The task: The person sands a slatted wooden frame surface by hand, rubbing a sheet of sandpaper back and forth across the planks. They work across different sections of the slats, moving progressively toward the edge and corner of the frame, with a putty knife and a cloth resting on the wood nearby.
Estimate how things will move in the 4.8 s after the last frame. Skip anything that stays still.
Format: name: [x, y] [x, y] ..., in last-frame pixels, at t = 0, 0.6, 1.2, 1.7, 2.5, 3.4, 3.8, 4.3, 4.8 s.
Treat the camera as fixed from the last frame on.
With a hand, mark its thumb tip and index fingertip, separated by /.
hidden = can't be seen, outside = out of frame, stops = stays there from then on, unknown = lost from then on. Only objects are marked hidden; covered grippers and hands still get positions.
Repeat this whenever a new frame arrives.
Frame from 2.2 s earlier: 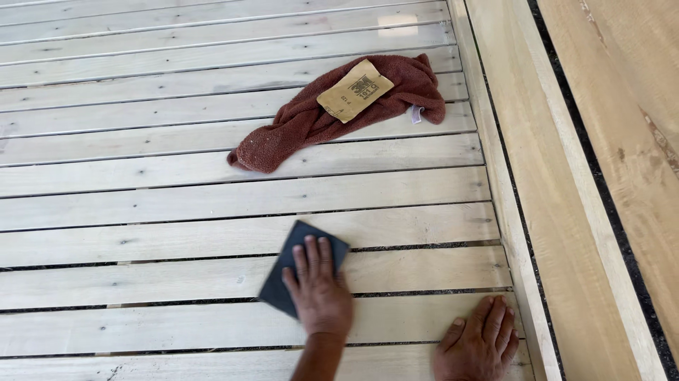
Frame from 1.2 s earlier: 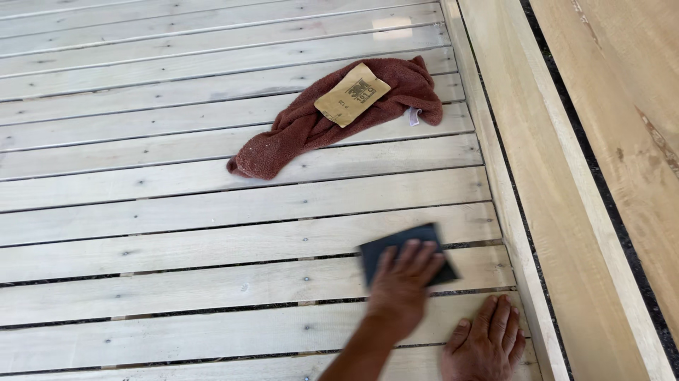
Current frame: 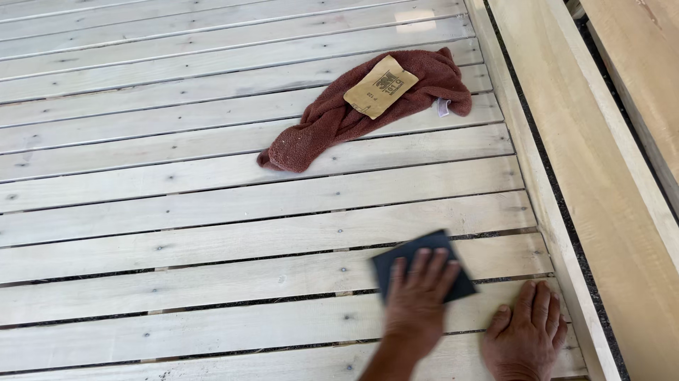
dark sandpaper sheet: [422, 271] [420, 288] [343, 326] [522, 312] [331, 329] [503, 324] [322, 343] [265, 344] [365, 355]
left hand: [447, 303]/[449, 262] [434, 322]/[434, 278] [373, 351]/[373, 307] [551, 348]/[555, 303] [376, 333]/[363, 291] [524, 355]/[514, 309] [354, 330]/[329, 301] [305, 326]/[291, 297] [384, 372]/[402, 330]
right hand: [505, 303]/[535, 280] [504, 305]/[534, 282] [521, 365]/[560, 336] outside/[568, 362] outside/[567, 367] outside/[569, 367] outside/[569, 367] stops

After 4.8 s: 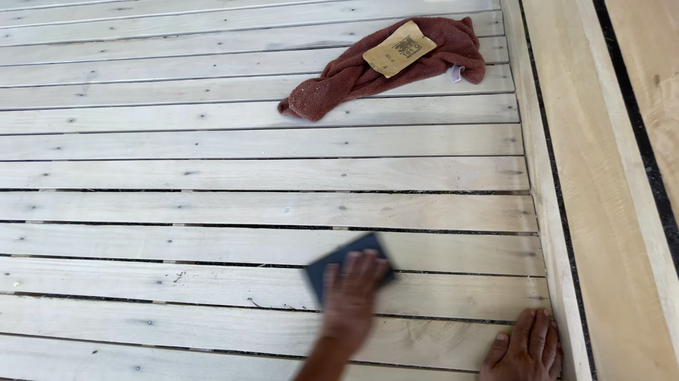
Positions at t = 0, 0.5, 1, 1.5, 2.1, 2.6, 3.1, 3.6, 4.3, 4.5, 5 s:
dark sandpaper sheet: [349, 271] [475, 290] [501, 290] [445, 242] [507, 326] [491, 326] [426, 298] [416, 325] [415, 326] [353, 319] [234, 287]
left hand: [364, 288]/[384, 254] [492, 331]/[510, 297] [524, 327]/[529, 289] [464, 269]/[473, 229] [525, 376]/[549, 341] [502, 368]/[525, 329] [449, 330]/[455, 291] [433, 364]/[452, 324] [428, 362]/[456, 328] [385, 344]/[385, 299] [279, 279]/[270, 249]
right hand: [501, 331]/[531, 310] [506, 331]/[532, 308] [493, 332]/[534, 307] [523, 338]/[547, 312] [581, 379]/[586, 353] [571, 367]/[572, 341] [503, 331]/[513, 310] [512, 330]/[519, 309] [513, 331]/[523, 308] [513, 329]/[523, 308] [509, 334]/[522, 309]

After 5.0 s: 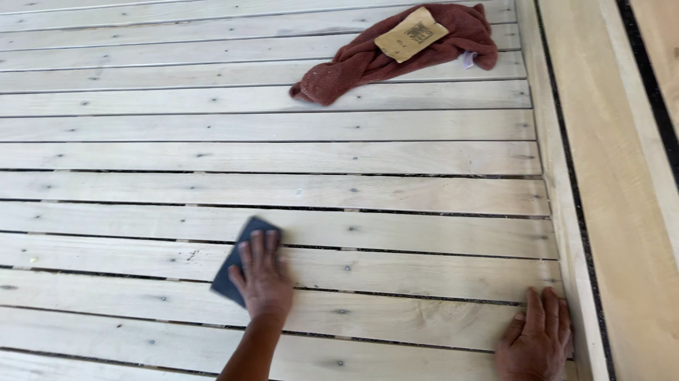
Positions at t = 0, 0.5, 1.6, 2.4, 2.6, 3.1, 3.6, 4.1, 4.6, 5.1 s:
dark sandpaper sheet: [247, 264] [258, 253] [182, 221] [86, 250] [242, 241] [194, 236] [23, 261] outside [55, 221] [146, 222]
left hand: [291, 258]/[283, 228] [288, 266]/[286, 235] [207, 229]/[201, 198] [125, 238]/[107, 216] [255, 255]/[262, 224] [205, 248]/[202, 210] [53, 250]/[33, 228] outside [61, 237]/[67, 235] [140, 240]/[146, 241]
right hand: [520, 313]/[534, 289] [470, 302]/[499, 280] [289, 235]/[318, 218] [287, 233]/[318, 216] [288, 235]/[318, 217] [288, 234]/[317, 217] [260, 234]/[291, 219] [198, 236]/[231, 223] stops

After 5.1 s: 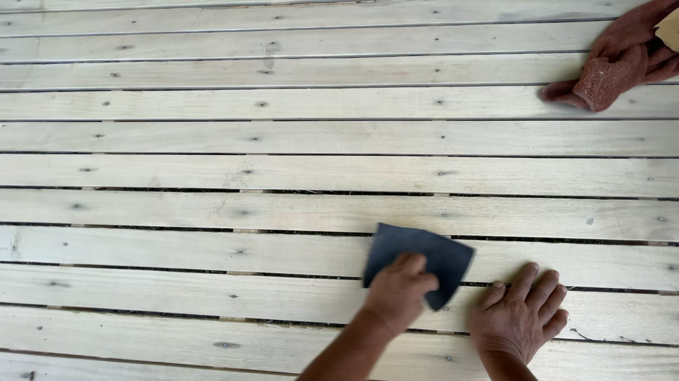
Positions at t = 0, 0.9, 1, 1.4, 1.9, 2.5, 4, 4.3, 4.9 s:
dark sandpaper sheet: [417, 264] [467, 268] [521, 267] [470, 267] [445, 267] [352, 263] [274, 258] [97, 255] [269, 212]
left hand: [416, 286]/[429, 289] [474, 291]/[486, 288] [526, 295]/[534, 295] [477, 287]/[490, 286] [451, 287]/[466, 287] [358, 283]/[371, 284] [270, 280]/[278, 282] [102, 266]/[119, 266] [265, 236]/[274, 235]
right hand: [495, 282]/[536, 265] [589, 308]/[618, 284] [589, 307]/[619, 284] [588, 307]/[621, 284] [590, 308]/[620, 284] [585, 309]/[608, 287] [370, 263]/[421, 263] [368, 264]/[418, 263] [369, 259]/[417, 259]

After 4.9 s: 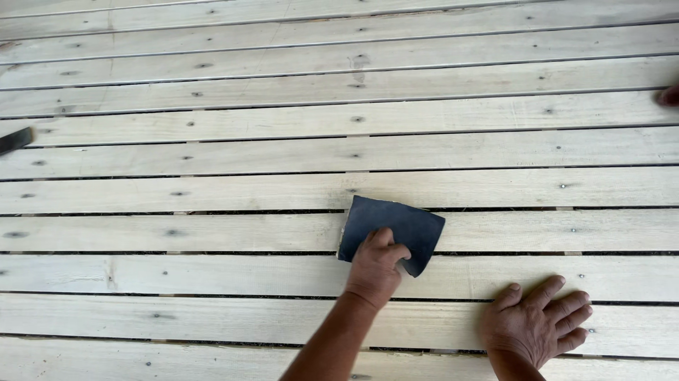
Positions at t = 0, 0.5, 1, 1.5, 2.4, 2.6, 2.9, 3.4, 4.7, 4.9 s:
dark sandpaper sheet: [390, 235] [453, 235] [457, 235] [412, 234] [325, 239] [320, 239] [295, 238] [253, 237] [260, 237] [120, 241]
left hand: [388, 260]/[401, 259] [448, 260]/[460, 258] [456, 263]/[469, 258] [420, 256]/[431, 256] [327, 262]/[341, 258] [326, 260]/[337, 258] [298, 261]/[307, 256] [252, 263]/[262, 257] [258, 264]/[264, 258] [124, 260]/[136, 255]
right hand: [515, 282]/[567, 280] [517, 283]/[567, 280] [519, 283]/[568, 280] [519, 284]/[569, 281] [518, 286]/[568, 283] [511, 288]/[559, 282] [402, 275]/[441, 261] [298, 264]/[336, 250] stops

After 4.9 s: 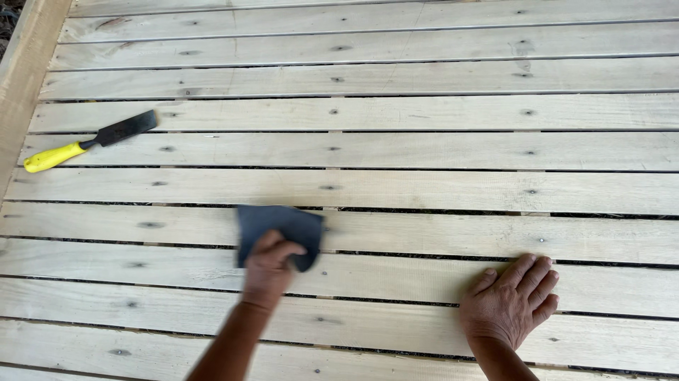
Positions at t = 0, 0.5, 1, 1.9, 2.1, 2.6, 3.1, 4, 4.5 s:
dark sandpaper sheet: [279, 237] [377, 240] [244, 231] [262, 233] [240, 234] [267, 242] [251, 243] [319, 194] [331, 189]
left hand: [282, 258]/[299, 253] [377, 266]/[392, 260] [266, 264]/[267, 251] [297, 249]/[307, 252] [268, 253]/[277, 255] [292, 261]/[303, 264] [283, 256]/[295, 258] [345, 215]/[357, 215] [355, 211]/[369, 210]

